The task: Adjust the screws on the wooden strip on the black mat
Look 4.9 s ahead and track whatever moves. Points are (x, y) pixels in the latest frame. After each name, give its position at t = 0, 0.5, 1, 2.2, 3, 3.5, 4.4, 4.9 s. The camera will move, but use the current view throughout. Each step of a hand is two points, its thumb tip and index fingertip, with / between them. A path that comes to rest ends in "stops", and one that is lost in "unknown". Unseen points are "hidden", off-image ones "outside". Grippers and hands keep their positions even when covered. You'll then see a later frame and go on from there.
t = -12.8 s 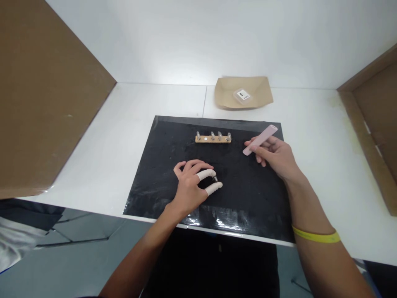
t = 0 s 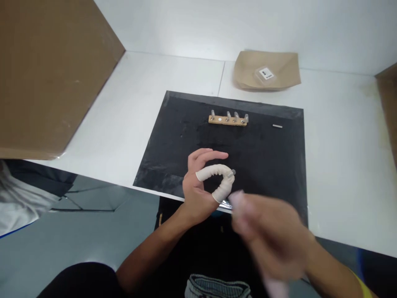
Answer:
pink handheld nail tool: hidden (253, 247) (257, 228) (251, 201) (247, 202) (251, 197) (260, 178) (268, 185)
small metal peg with clear tip: (233, 172) (237, 176) (229, 159) hidden (222, 114) stops
left hand: (229, 173)/(231, 177) (230, 174)/(233, 176) (224, 160)/(226, 161) (220, 120)/(222, 119) (219, 119)/(218, 113) (223, 124)/(215, 106) (195, 164)/(187, 149) (196, 181)/(194, 157)

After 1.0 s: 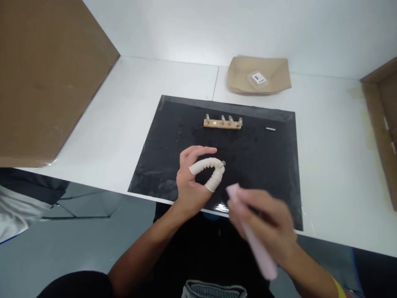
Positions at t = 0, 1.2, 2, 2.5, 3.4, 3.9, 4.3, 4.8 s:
pink handheld nail tool: (251, 233) (246, 205) (242, 205) (246, 200) (255, 181) (263, 188) (263, 189) (226, 199)
small metal peg with clear tip: (223, 163) hidden (216, 118) stops
left hand: (219, 164)/(220, 165) (215, 123)/(217, 122) (214, 122)/(213, 117) (218, 128)/(209, 110) (190, 168)/(183, 153) (191, 186)/(189, 162) (122, 176)/(190, 160) (156, 143)/(215, 135)
right hand: (238, 196)/(236, 195) (232, 187)/(234, 186) (229, 189)/(231, 187) (233, 187)/(236, 185) (242, 176)/(247, 170) (247, 176)/(253, 170) (246, 177)/(249, 171) (235, 231)/(219, 210)

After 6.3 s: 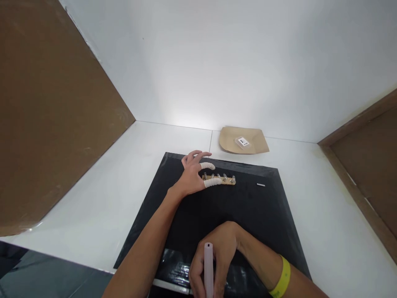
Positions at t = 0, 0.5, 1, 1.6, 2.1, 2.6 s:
left hand: (219, 181)/(213, 171) (215, 183)/(215, 172) (219, 185)/(216, 175) (219, 182)/(215, 179) (219, 180)/(217, 179) (219, 180)/(219, 180)

